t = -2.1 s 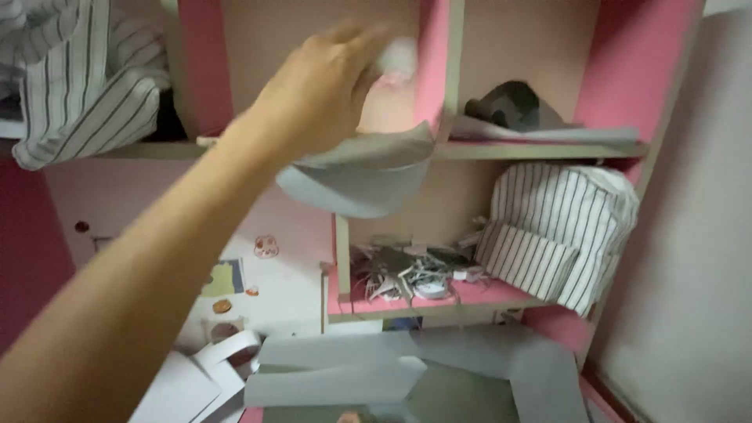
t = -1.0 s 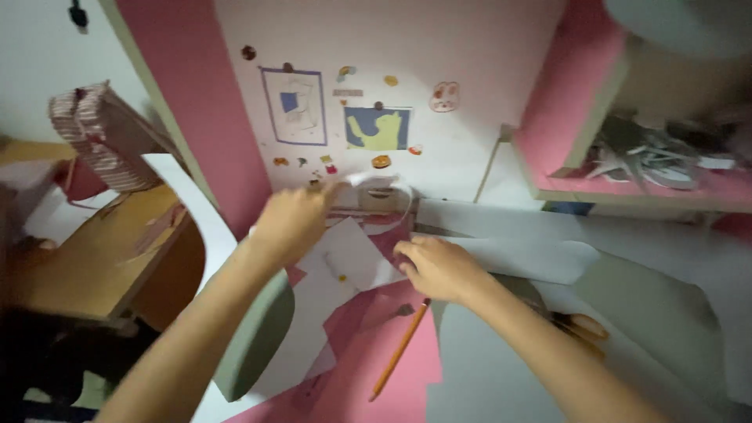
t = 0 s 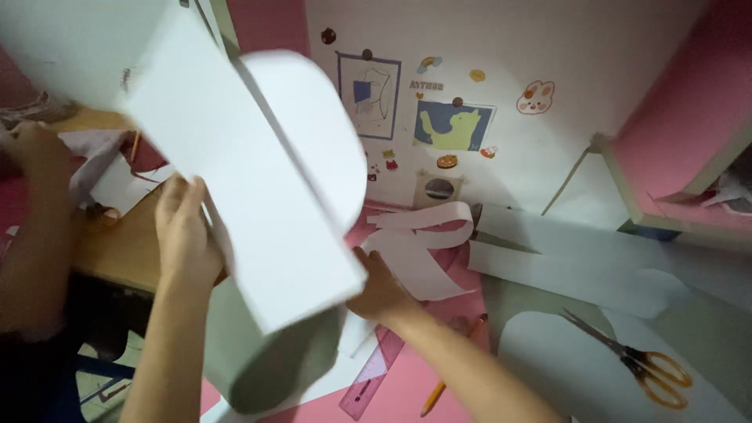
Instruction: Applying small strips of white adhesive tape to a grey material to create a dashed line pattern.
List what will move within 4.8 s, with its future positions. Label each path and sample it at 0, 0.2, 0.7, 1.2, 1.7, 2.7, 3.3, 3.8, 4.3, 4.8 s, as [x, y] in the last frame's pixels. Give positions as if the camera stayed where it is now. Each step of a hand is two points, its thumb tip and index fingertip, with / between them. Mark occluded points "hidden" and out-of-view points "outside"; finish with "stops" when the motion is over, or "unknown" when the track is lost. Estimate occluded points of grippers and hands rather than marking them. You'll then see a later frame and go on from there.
white tape roll with red-printed core: hidden hidden [438, 247] [538, 268] [599, 297] [582, 299] [581, 300] [580, 301] [577, 298] [572, 349]
bunch of white paper pattern sheets: [264, 188] [266, 294] [302, 347] [370, 314] stops
long curved white paper strip: [278, 223] [278, 223] [278, 223] [246, 192] [316, 220] [393, 143] [387, 79] [404, 70] [438, 173] [438, 173]
left hand: [197, 184]/[189, 172] [219, 252]/[219, 242] [268, 287]/[260, 279] [233, 243]/[221, 234] [356, 287]/[345, 239] [405, 158]/[389, 90] [419, 77]/[412, 4] [430, 4]/outside [557, 295]/[561, 277] [568, 359]/[574, 340]
right hand: [343, 274]/[334, 245] [371, 270]/[359, 266] [456, 272]/[450, 261] [558, 298]/[549, 282] [609, 324]/[603, 316] [593, 327]/[592, 315] unknown

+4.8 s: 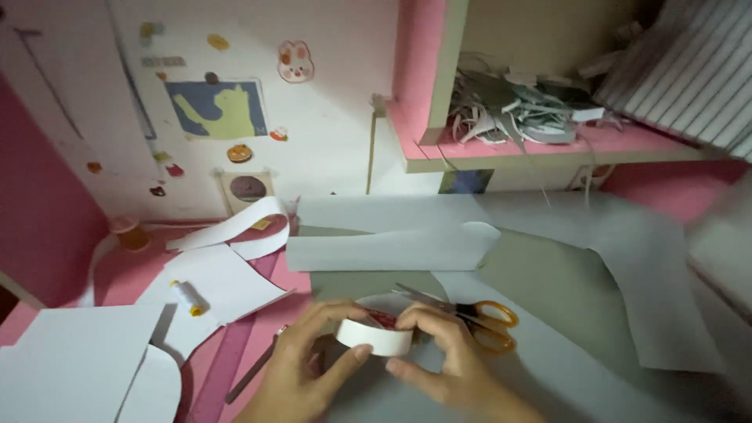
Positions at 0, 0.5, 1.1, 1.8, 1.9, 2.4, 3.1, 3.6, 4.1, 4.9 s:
white tape roll with red-printed core: [375, 333] [386, 341] [394, 352] [358, 356] [350, 359] [381, 328] [387, 325] [379, 325] [336, 325] [320, 312]
orange-handled scissors: [468, 314] [468, 314] [468, 314] [468, 314] [468, 314] [468, 314] [468, 314] [468, 314] [463, 316] [448, 320]
left hand: [369, 347]/[371, 322] [366, 357]/[373, 372] [353, 367]/[379, 381] [330, 352]/[347, 366] [321, 337]/[340, 345] [376, 369]/[370, 335] [366, 357]/[362, 353] [362, 357]/[367, 350] [348, 349]/[317, 308] [325, 339]/[305, 292]
right hand: [387, 363]/[398, 336] [408, 326]/[399, 304] [415, 344]/[399, 318] [391, 374]/[386, 339] [378, 402]/[380, 355] [385, 370]/[384, 358] [379, 378]/[383, 359] [379, 374]/[378, 349] [485, 324]/[467, 307] [471, 340]/[442, 309]

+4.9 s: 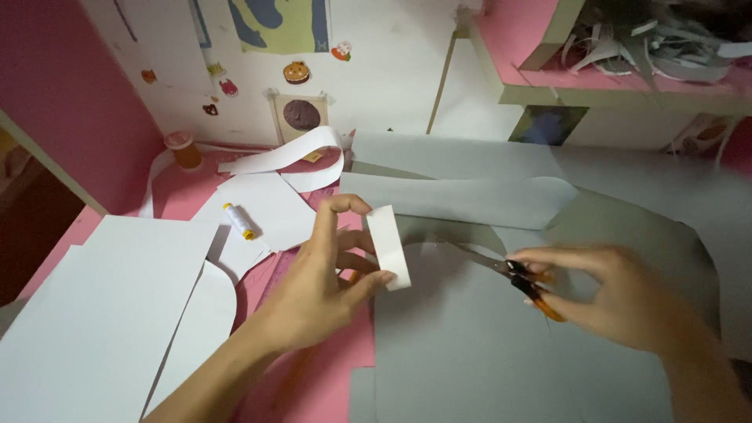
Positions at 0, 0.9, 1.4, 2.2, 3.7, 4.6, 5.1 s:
white tape roll with red-printed core: [385, 248] [391, 263] [394, 268] [278, 206] [300, 247] stops
orange-handled scissors: [517, 275] [508, 284] [499, 287] [490, 253] [436, 309] [432, 312] [496, 257]
small piece of white tape: hidden [407, 265] [418, 273] [324, 176] [380, 245] [377, 245] [386, 243]
left hand: [385, 276]/[367, 225] [408, 296]/[407, 266] [406, 302]/[426, 276] [310, 206]/[319, 160] [379, 262]/[342, 180] [375, 260]/[341, 183] [393, 284]/[371, 189]
right hand: [537, 300]/[509, 263] [530, 298]/[493, 268] [524, 294]/[486, 273] [489, 281]/[493, 235] [435, 352]/[423, 292] [435, 345]/[424, 293] [475, 292]/[490, 240]

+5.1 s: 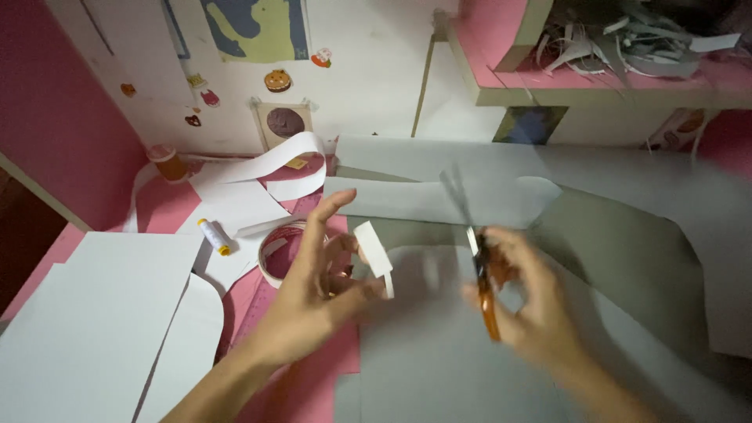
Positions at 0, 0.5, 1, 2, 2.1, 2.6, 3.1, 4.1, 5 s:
orange-handled scissors: [479, 258] [495, 227] [523, 218] stops
small piece of white tape: [372, 248] [513, 351] [620, 398] [612, 391] [613, 391] [614, 386] [618, 397] [619, 395] [593, 377]
thin white tape strip: [389, 286] outside outside outside outside outside outside hidden outside
left hand: [381, 289]/[356, 195] [472, 413]/[513, 294] outside/[670, 384] outside/[657, 362] outside/[658, 364] outside/[647, 353] outside/[658, 378] outside/[615, 325] outside/[604, 325]
right hand: [464, 293]/[477, 241] [480, 246]/[494, 223] [510, 226]/[513, 213] [515, 221]/[514, 208] stops

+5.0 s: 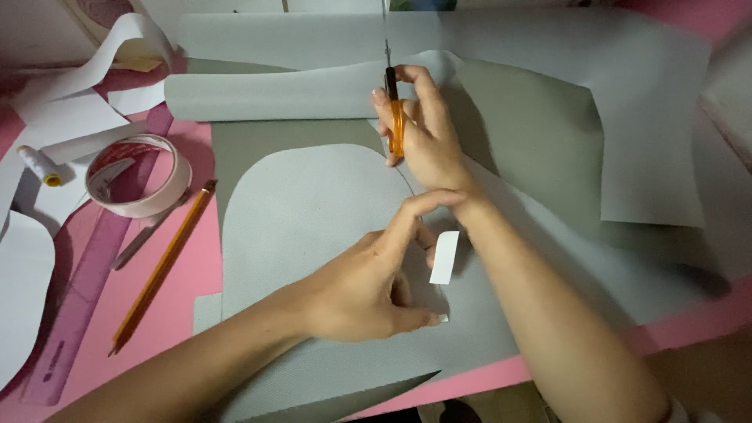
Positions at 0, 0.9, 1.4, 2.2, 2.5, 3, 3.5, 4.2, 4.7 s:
orange-handled scissors: [391, 86] [391, 85] [392, 84] [368, 101] [353, 109] [372, 93] [383, 87] [379, 91] [386, 88]
small piece of white tape: [444, 257] [428, 272] [423, 264] [408, 231] [406, 230] [411, 213] [409, 225] [414, 222] [385, 204]
thin white tape strip: [441, 318] [437, 320] [424, 322] stops
left hand: [433, 324]/[459, 201] [432, 321]/[490, 207] [436, 319]/[483, 199] [400, 317]/[427, 189] [397, 319]/[426, 186] [417, 306]/[416, 180] [421, 329]/[428, 185] [424, 346]/[437, 174] [394, 238]/[359, 138]
right hand: [374, 97]/[383, 82] [375, 93]/[381, 84] [375, 92]/[381, 85] [358, 126]/[361, 92] [346, 126]/[342, 93] [367, 96]/[357, 98] [379, 90]/[373, 98] [368, 93]/[366, 95] [381, 92]/[379, 102]

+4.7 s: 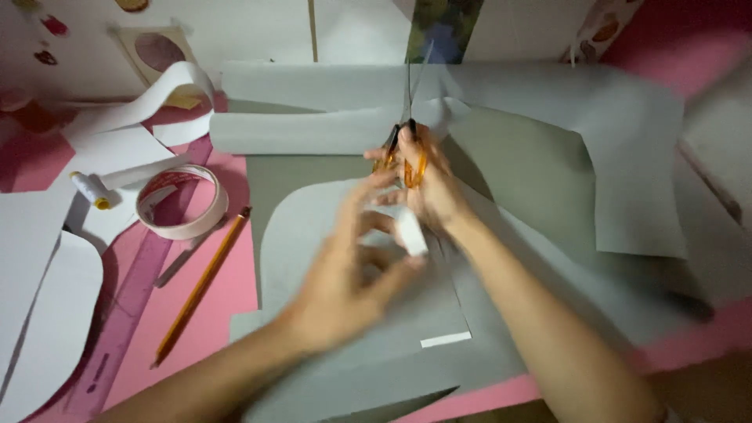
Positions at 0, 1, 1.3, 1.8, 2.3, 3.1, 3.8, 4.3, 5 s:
orange-handled scissors: [405, 133] [319, 241] [321, 241] [323, 242] [325, 208] [347, 203] stops
small piece of white tape: [410, 231] [230, 183] [227, 185] [224, 185] [256, 216] [300, 260] [319, 293] [290, 303] [289, 296]
thin white tape strip: hidden hidden hidden hidden [266, 171] [344, 316] [362, 355] [341, 363] [340, 365]
left hand: [418, 261]/[389, 176] [235, 195]/[176, 146] [235, 195]/[176, 144] [229, 192]/[171, 142] [203, 183]/[182, 124] [330, 324]/[332, 317] [360, 353]/[345, 370] [332, 371]/[325, 369] [332, 367]/[325, 371]
right hand: [402, 136]/[398, 144] [312, 278]/[308, 226] [314, 279]/[304, 227] [328, 265]/[313, 227] [337, 233]/[315, 188] [356, 227]/[344, 185] stops

